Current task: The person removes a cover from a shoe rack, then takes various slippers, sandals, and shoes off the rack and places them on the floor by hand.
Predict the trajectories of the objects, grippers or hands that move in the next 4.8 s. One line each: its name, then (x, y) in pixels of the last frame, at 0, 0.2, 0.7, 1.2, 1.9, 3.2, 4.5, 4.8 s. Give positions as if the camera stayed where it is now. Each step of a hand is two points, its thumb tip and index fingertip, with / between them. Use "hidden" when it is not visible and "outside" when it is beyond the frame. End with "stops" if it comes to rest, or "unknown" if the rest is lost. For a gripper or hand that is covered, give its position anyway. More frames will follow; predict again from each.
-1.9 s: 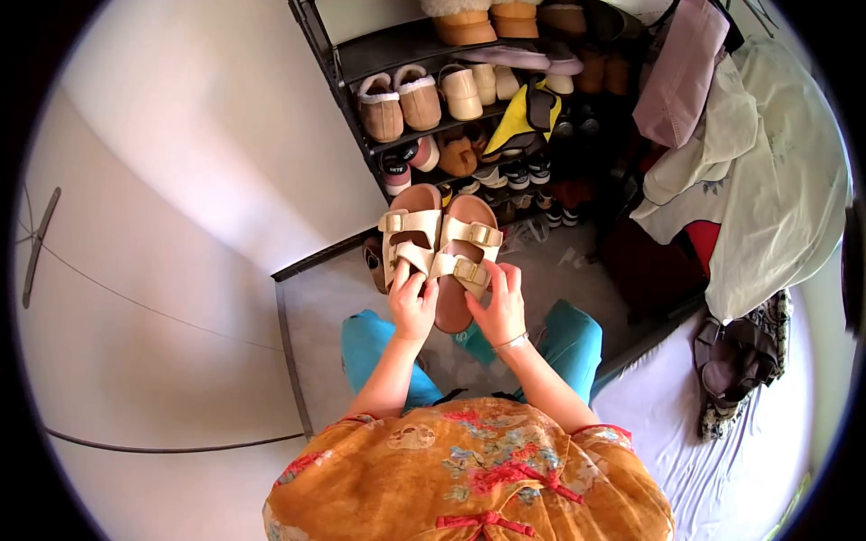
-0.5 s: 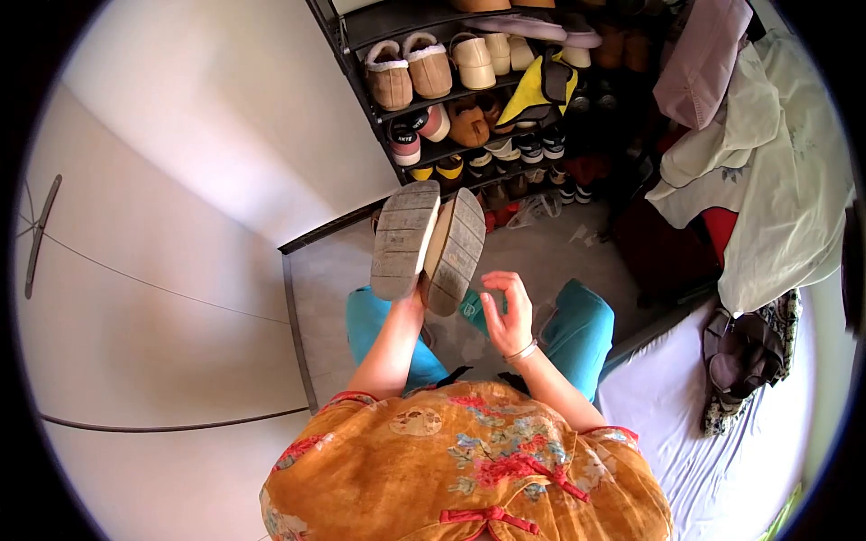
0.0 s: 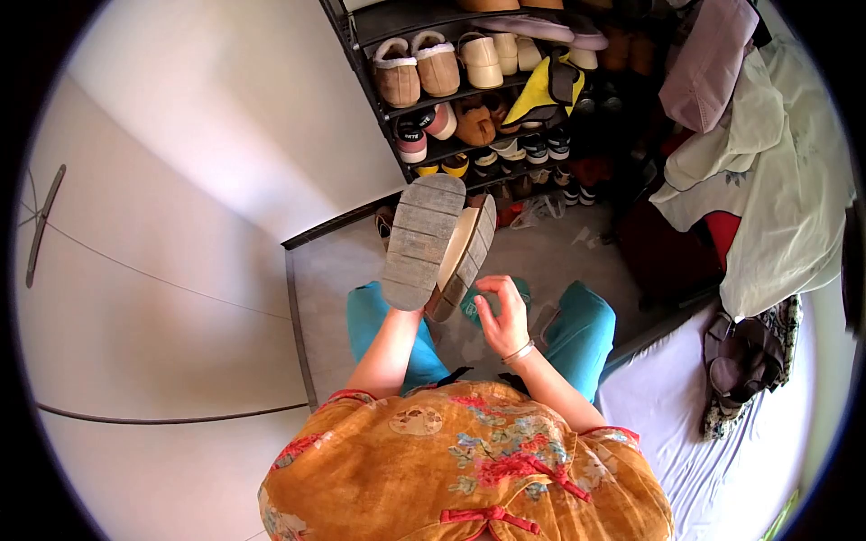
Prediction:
cream two-buckle sandal: (422, 241) (435, 242) (444, 241) (444, 242) (463, 269) (398, 223) (391, 219) (385, 226)
cream two-buckle sandal: (463, 256) (469, 256) (478, 252) (487, 253) (494, 293) (524, 243) (505, 260) (505, 260)
left hand: (407, 246)/(418, 228) (417, 248)/(427, 227) (429, 251)/(439, 233) (458, 266)/(452, 264) (470, 300)/(469, 293) (413, 249)/(402, 250) (396, 237)/(393, 238) (397, 240)/(393, 243)
right hand: (479, 298)/(485, 289) (480, 296)/(487, 286) (484, 295)/(491, 284) (481, 298)/(487, 284) (501, 274)/(511, 267) (549, 253)/(542, 227) (602, 327)/(602, 320) (624, 339)/(615, 340)

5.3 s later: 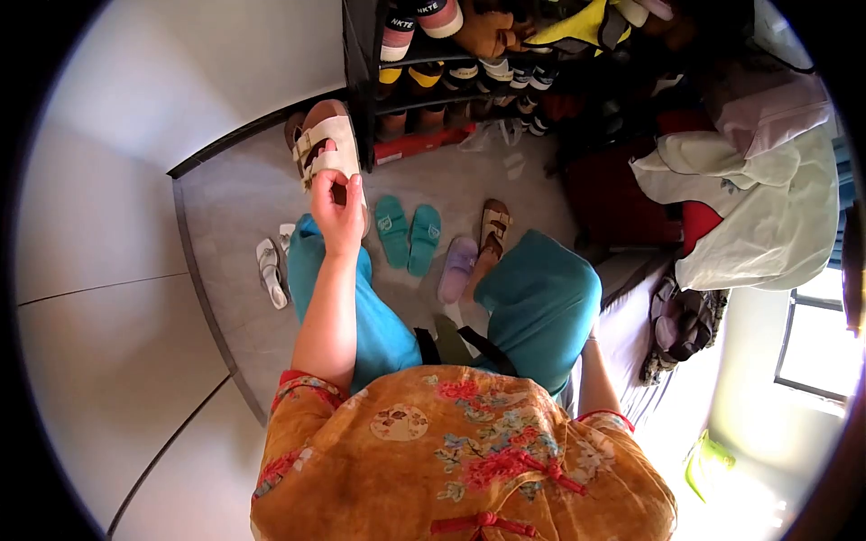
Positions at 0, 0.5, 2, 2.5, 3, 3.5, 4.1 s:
cream two-buckle sandal: (332, 153) (336, 151) (347, 155) (341, 154) (349, 154) (355, 164) (412, 178)
left hand: (354, 174)/(346, 184) (356, 172)/(349, 183) (365, 176)/(358, 185) (359, 182)/(352, 190) (362, 185)/(355, 194) (358, 188)/(354, 193) (393, 173)/(391, 175)
right hand: (583, 288)/(573, 286) (582, 305)/(573, 305) (571, 298)/(566, 293) (574, 290)/(571, 284) (571, 298)/(569, 291) (558, 304)/(557, 296) (589, 312)/(592, 304)

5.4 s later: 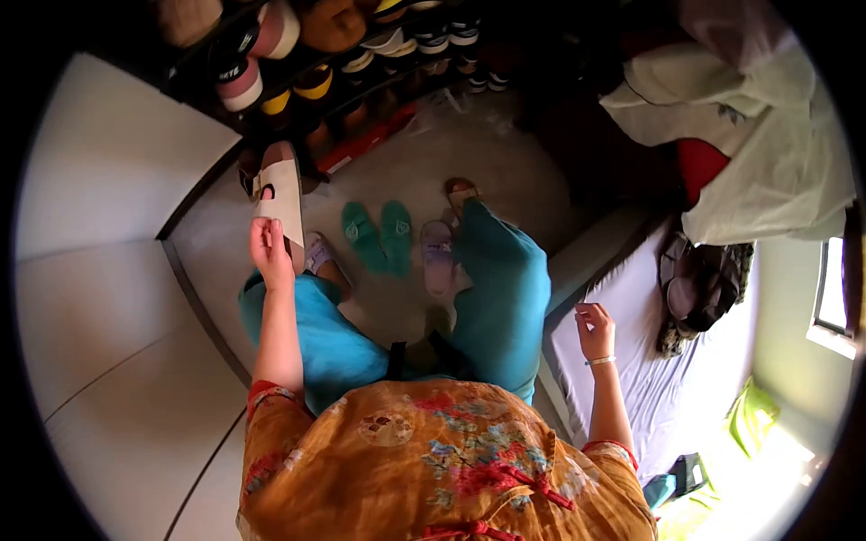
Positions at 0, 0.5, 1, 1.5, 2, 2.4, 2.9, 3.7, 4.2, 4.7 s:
cream two-buckle sandal: (279, 199) (251, 205) (220, 226) (222, 233) (225, 238) (249, 230) (323, 220) (361, 189) (367, 182) (308, 220)
cream two-buckle sandal: (461, 195) (461, 195) (461, 195) (461, 195) (461, 195) (461, 195) (461, 195) (476, 174) (465, 168) (396, 234)
left hand: (273, 220)/(276, 220) (260, 230)/(261, 234) (242, 236)/(244, 242) (245, 235)/(248, 242) (248, 238)/(250, 245) (264, 234)/(266, 241) (305, 221)/(308, 221) (335, 209)/(335, 197) (342, 203)/(343, 187) (282, 241)/(266, 212)
right hand: (580, 314)/(577, 309) (592, 291)/(590, 284) (578, 331)/(576, 324) (548, 348)/(546, 339) (560, 350)/(557, 344) (537, 351)/(533, 345) (454, 260)/(453, 250) (448, 189)/(458, 186) (476, 173)/(478, 164) (429, 235)/(439, 194)

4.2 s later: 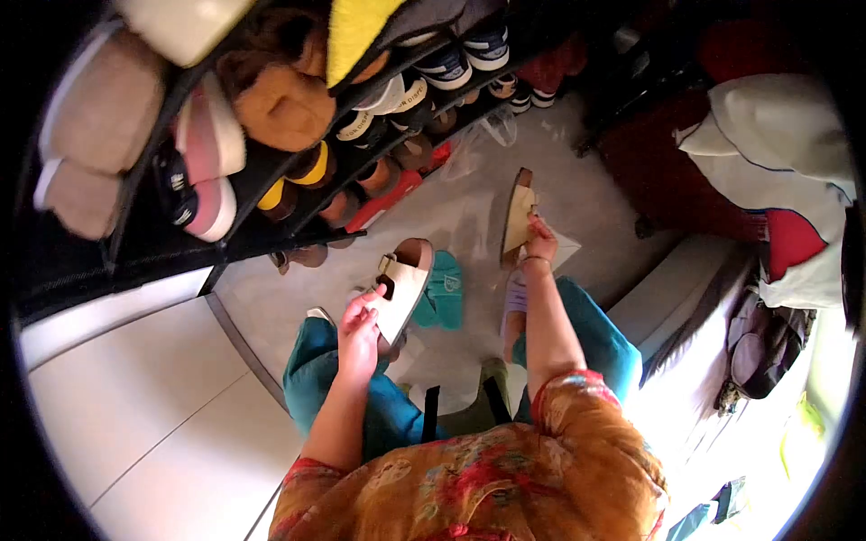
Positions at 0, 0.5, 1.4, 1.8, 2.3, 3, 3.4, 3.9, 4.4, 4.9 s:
cream two-buckle sandal: (401, 292) (332, 379) (344, 494) (368, 477) (316, 475) (280, 442) (331, 422) (325, 415) stops
cream two-buckle sandal: (518, 218) (436, 373) (407, 457) (448, 427) (382, 474) (289, 428) (349, 415) stops
left hand: (377, 312)/(375, 294) (314, 399)/(290, 376) (356, 505)/(305, 483) (457, 500)/(434, 494) (399, 494)/(339, 507) (273, 431)/(264, 427) (337, 423)/(335, 418) (278, 399)/(278, 394) (137, 473)/(109, 464) unknown
right hand: (532, 224)/(533, 213) (474, 380)/(484, 328) (434, 485)/(445, 437) (432, 463)/(432, 444) (378, 510)/(361, 499) (320, 464)/(305, 449) (418, 417)/(412, 406) (411, 433)/(407, 416) (465, 446)/(456, 429) (601, 419)/(601, 396)

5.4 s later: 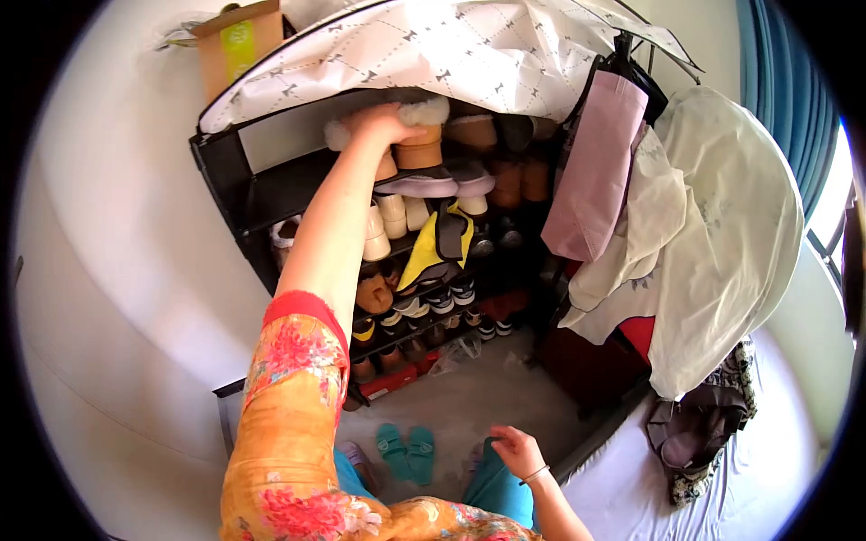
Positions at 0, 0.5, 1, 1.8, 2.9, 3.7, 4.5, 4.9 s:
pair of tan fur-cuffed boots: (396, 141) (372, 139) (380, 328) (424, 433) (259, 474) (264, 492) stops
left hand: (423, 133)/(393, 99) (381, 125)/(376, 108) (348, 413)/(351, 414) (419, 490)/(417, 488) (246, 478)/(243, 481) (253, 486)/(251, 484) (341, 437)/(345, 419) (329, 450)/(330, 432)
right hand: (495, 445)/(494, 431) (478, 456)/(477, 447) (441, 476)/(430, 456) (432, 455)/(432, 454) (299, 470)/(289, 461) (372, 484)/(366, 477) (516, 304)/(497, 267) (499, 145)/(494, 118)

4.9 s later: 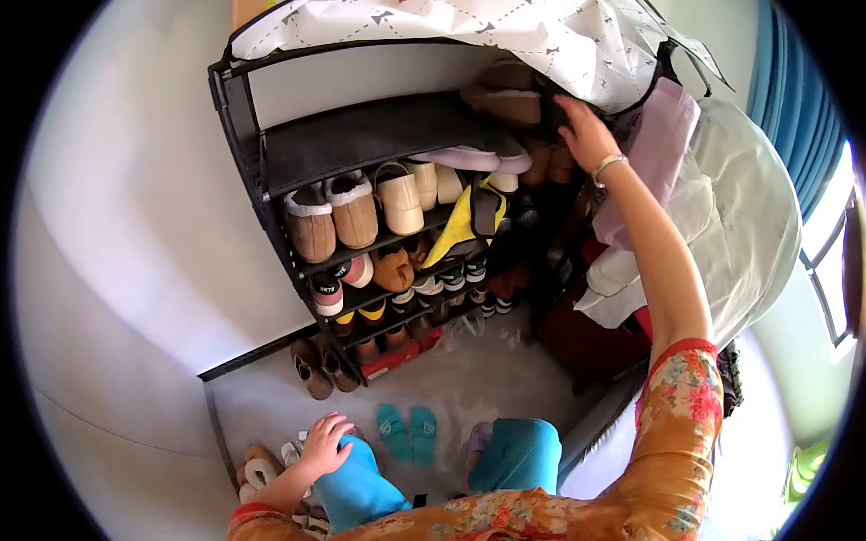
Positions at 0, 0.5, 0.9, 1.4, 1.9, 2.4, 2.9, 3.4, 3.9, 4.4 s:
beige fleece-lined buckle clog: (506, 105) (506, 105) (498, 102) (493, 96) (456, 133) (455, 373) (414, 426) (392, 425) (401, 424) (403, 416)
beige fleece-lined buckle clog: (509, 77) (509, 77) (503, 77) (499, 70) (470, 88) (496, 342) (464, 419) (506, 416) (463, 440) (477, 434)
left hand: (352, 446)/(352, 427) (341, 436)/(342, 420) (335, 432)/(337, 418) (332, 432)/(336, 419) (330, 441)/(332, 432) (461, 432)/(455, 417) (429, 464)/(423, 446) (394, 464)/(408, 448) (401, 463)/(411, 451) (401, 457)/(414, 444)
right hand: (563, 128)/(560, 100) (544, 84)/(547, 66) (517, 115)/(519, 89) (499, 99)/(505, 82) (497, 152)/(503, 141) (499, 432)/(502, 433) (468, 476)/(486, 465) (488, 464)/(502, 458) (451, 493)/(427, 480) (443, 485)/(446, 485)

